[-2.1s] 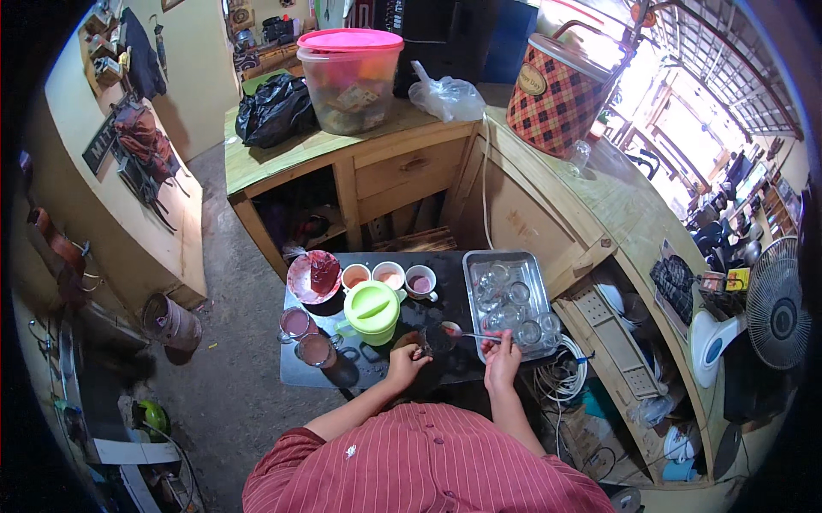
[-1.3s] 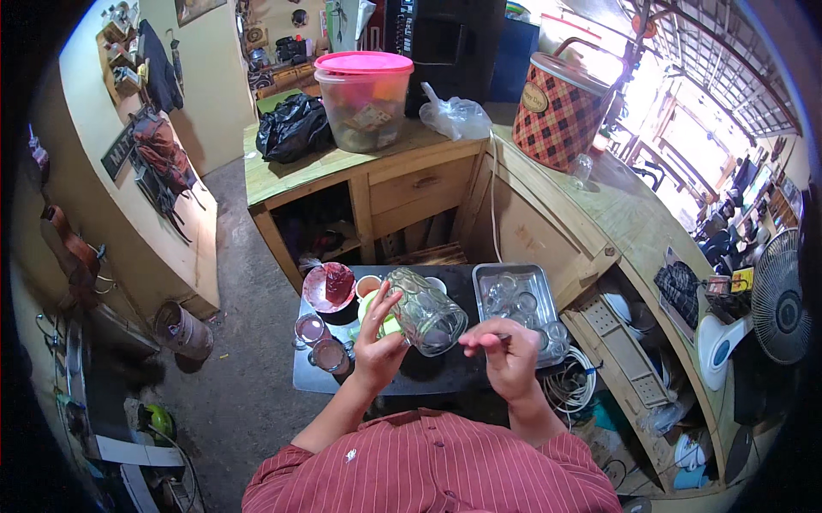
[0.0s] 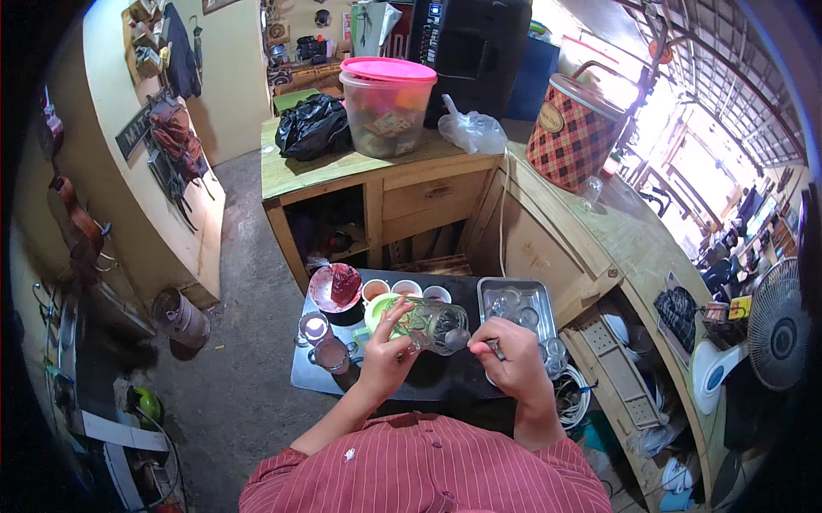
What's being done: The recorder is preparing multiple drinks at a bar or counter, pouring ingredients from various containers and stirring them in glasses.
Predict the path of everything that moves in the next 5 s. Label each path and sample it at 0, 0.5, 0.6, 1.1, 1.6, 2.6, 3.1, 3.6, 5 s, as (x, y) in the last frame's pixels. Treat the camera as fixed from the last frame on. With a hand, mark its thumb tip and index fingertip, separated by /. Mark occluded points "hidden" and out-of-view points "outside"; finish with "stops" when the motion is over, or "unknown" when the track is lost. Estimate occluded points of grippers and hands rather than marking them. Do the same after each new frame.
clear glass mug: (432, 326) (433, 321) (431, 319) (442, 325) (443, 329) (448, 346) (456, 345) (473, 346) (463, 354)
metal spoon: (473, 340) (481, 327) (457, 333) (462, 328) (471, 327) (477, 340) (494, 344) (503, 332) (505, 351)
left hand: (415, 348)/(408, 348) (422, 346)/(409, 347) (422, 346)/(409, 347) (434, 351)/(413, 351) (433, 356)/(415, 347) (423, 374)/(392, 363) (431, 372)/(400, 363) (447, 372)/(410, 361) (436, 378)/(406, 370)
right hand: (463, 348)/(474, 342) (468, 335)/(478, 326) (464, 335)/(472, 326) (476, 330)/(478, 322) (485, 332)/(487, 321) (483, 342)/(488, 337) (499, 342)/(499, 339) (507, 338)/(506, 323) (508, 349)/(513, 330)

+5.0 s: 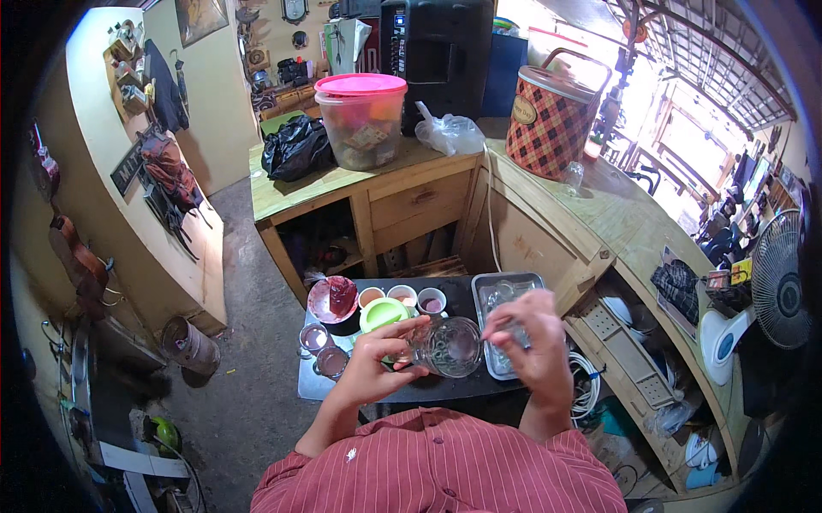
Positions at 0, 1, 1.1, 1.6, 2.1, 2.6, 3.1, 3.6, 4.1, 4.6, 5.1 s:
clear glass mug: (448, 346) (448, 350) (441, 347) (440, 351) (440, 337) (436, 328) (440, 334) (447, 349) (450, 360) (446, 350) (436, 333)
metal spoon: (482, 337) (478, 349) (447, 354) (454, 330) (474, 350) (462, 350) (469, 328) (465, 336) (478, 338) (480, 337) (474, 334)
left hand: (425, 372)/(394, 366) (426, 374)/(398, 371) (426, 373)/(399, 370) (420, 372)/(392, 369) (418, 362)/(395, 359) (415, 353)/(392, 353) (420, 358)/(394, 355) (422, 373)/(390, 364) (422, 381)/(391, 370) (421, 373)/(392, 366) (416, 358)/(392, 356)
right hand: (485, 335)/(487, 316) (493, 336)/(482, 330) (469, 347)/(463, 341) (468, 340)/(471, 331) (474, 361)/(488, 352) (472, 350)/(475, 351) (476, 335)/(476, 331) (470, 364)/(466, 329) (477, 360)/(477, 334) (491, 330)/(490, 329) (503, 320)/(508, 312)

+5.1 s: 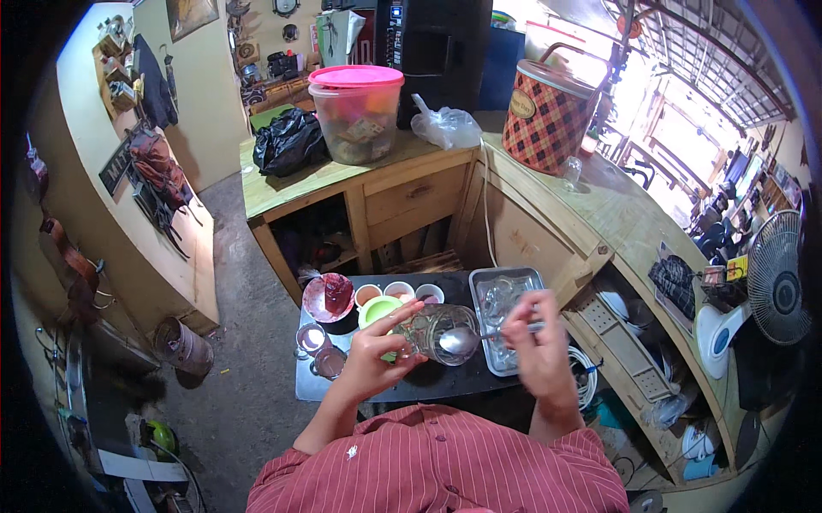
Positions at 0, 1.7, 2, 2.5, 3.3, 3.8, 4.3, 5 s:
clear glass mug: (442, 333) (446, 363) (442, 358) (436, 339) (437, 342) (435, 340) (422, 344) (439, 353)
metal spoon: (484, 336) (476, 310) (477, 313) (473, 324) (465, 357) (456, 359) (445, 344) (486, 355)
left hand: (422, 360)/(398, 358) (423, 377)/(430, 340) (425, 367)/(429, 341) (421, 351)/(401, 357) (424, 366)/(395, 366) (419, 369)/(391, 367) (407, 372)/(377, 365) (419, 370)/(391, 366)
right hand: (514, 321)/(519, 313) (492, 251)/(489, 286) (471, 253)/(473, 262) (477, 289)/(461, 305) (499, 321)/(471, 361) (465, 360)/(440, 358) (471, 335)/(455, 338) (512, 330)/(493, 332)

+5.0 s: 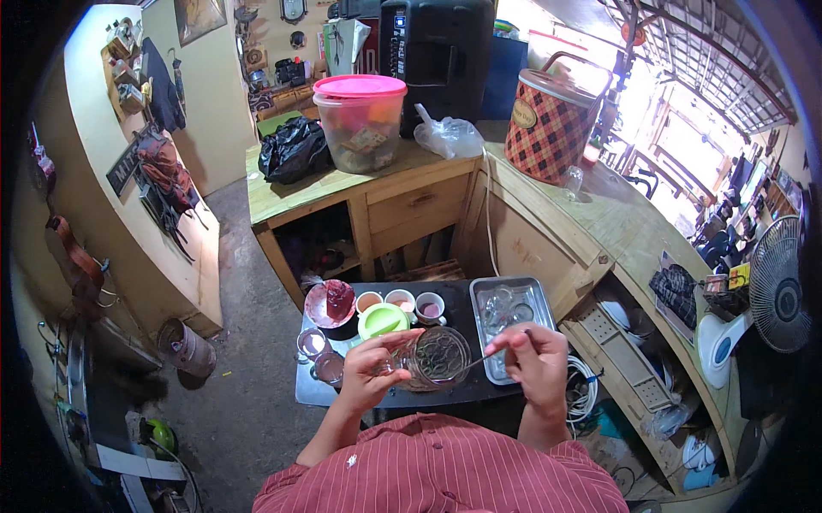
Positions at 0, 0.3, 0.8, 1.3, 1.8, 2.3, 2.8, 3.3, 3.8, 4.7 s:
clear glass mug: (434, 358) (449, 348) (476, 351) (490, 350) (487, 340) (480, 340) (474, 358) (480, 370) (470, 377) (483, 355)
metal spoon: (479, 360) (489, 346) (524, 348) (527, 350) (520, 343) (502, 339) (504, 347) (520, 353) (521, 346) (513, 363)
left hand: (413, 374)/(387, 369) (432, 362)/(407, 360) (461, 355)/(434, 362) (474, 352)/(447, 362) (472, 341)/(448, 352) (460, 337)/(436, 351) (446, 332)/(459, 330) (452, 339)/(470, 340) (451, 333)/(469, 343) (464, 344)/(439, 359)
right hand: (504, 336)/(486, 338) (516, 329)/(502, 327) (536, 328)/(532, 340) (541, 335)/(535, 345) (530, 336)/(530, 338) (520, 336)/(523, 333) (537, 338)/(532, 336) (547, 344)/(546, 342) (540, 341)/(537, 332) (528, 361)/(528, 355)

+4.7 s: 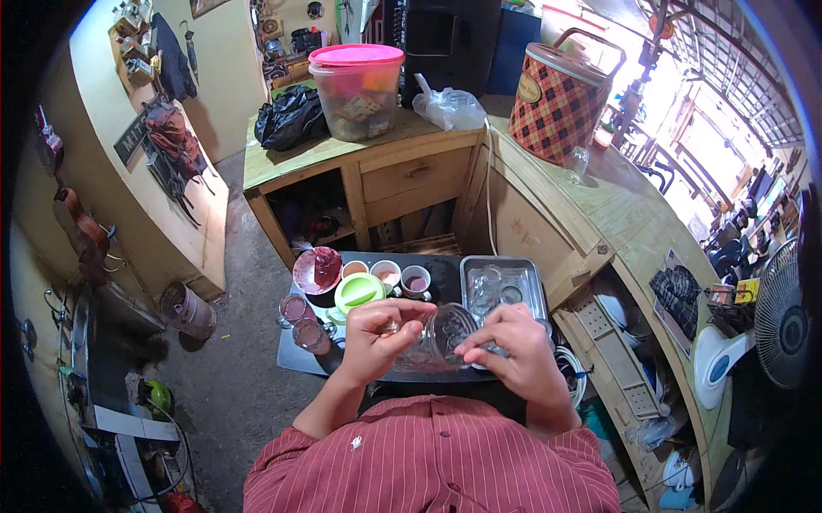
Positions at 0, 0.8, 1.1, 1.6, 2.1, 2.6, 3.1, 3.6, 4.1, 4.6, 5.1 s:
metal spoon: (464, 353) (470, 332) (464, 326) (474, 312) (481, 300) (473, 319) (513, 313) (519, 338) (491, 325) (472, 308) (472, 325)
left hand: (419, 324)/(394, 337) (433, 321)/(437, 327) (420, 317)/(430, 331) (419, 322)/(426, 335) (405, 313)/(419, 331) (396, 301)/(411, 319) (429, 340)/(420, 338) (425, 351)/(411, 352) (412, 364)/(401, 344) (336, 276)/(330, 276) (334, 273)/(321, 259)
right hand: (480, 352)/(484, 346) (504, 283)/(489, 282) (494, 287)/(481, 293) (508, 278)/(494, 284) (501, 287)/(494, 280) (484, 307)/(486, 309) (533, 289)/(532, 299) (537, 315)/(535, 323) (506, 304)/(506, 312) (495, 287)/(494, 295) (497, 302)/(495, 310)

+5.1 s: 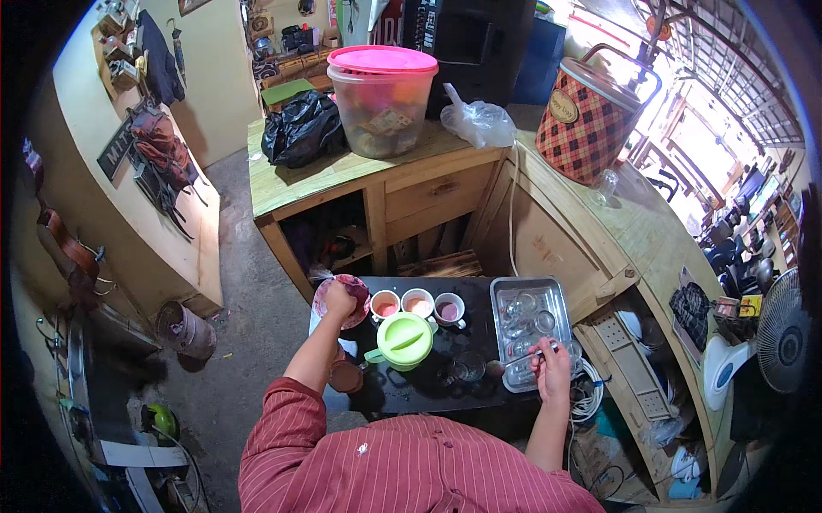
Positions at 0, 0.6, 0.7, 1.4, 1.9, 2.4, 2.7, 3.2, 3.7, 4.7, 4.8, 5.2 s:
metal spoon: (520, 359) (473, 331) (463, 334) (452, 351) (446, 354) (450, 349) (446, 349) (452, 340) (465, 343) (487, 370) (484, 367) (493, 370)
plastic bag of red syrup: (352, 294) (343, 309) (350, 317) (382, 349) (384, 353) (373, 343) (380, 343) (385, 342) (350, 299) stops
left hand: (356, 299)/(340, 285) (355, 313)/(337, 287) (362, 323)/(340, 295) (399, 361)/(374, 335) (399, 362)/(376, 340) (391, 352)/(368, 332) (396, 352)/(376, 329) (400, 351)/(378, 329) (364, 308)/(345, 292) (434, 398)/(437, 381) (442, 398)/(441, 381) (458, 386)/(443, 384)
right hand: (545, 337)/(541, 344) (526, 323)/(507, 324) (515, 324)/(496, 325) (501, 339)/(478, 341) (495, 340)/(471, 343) (503, 336)/(480, 339) (497, 335)/(473, 338) (505, 329)/(483, 331) (515, 333)/(495, 334) (514, 358)/(495, 363) (513, 358)/(495, 361) (518, 362)/(509, 362)

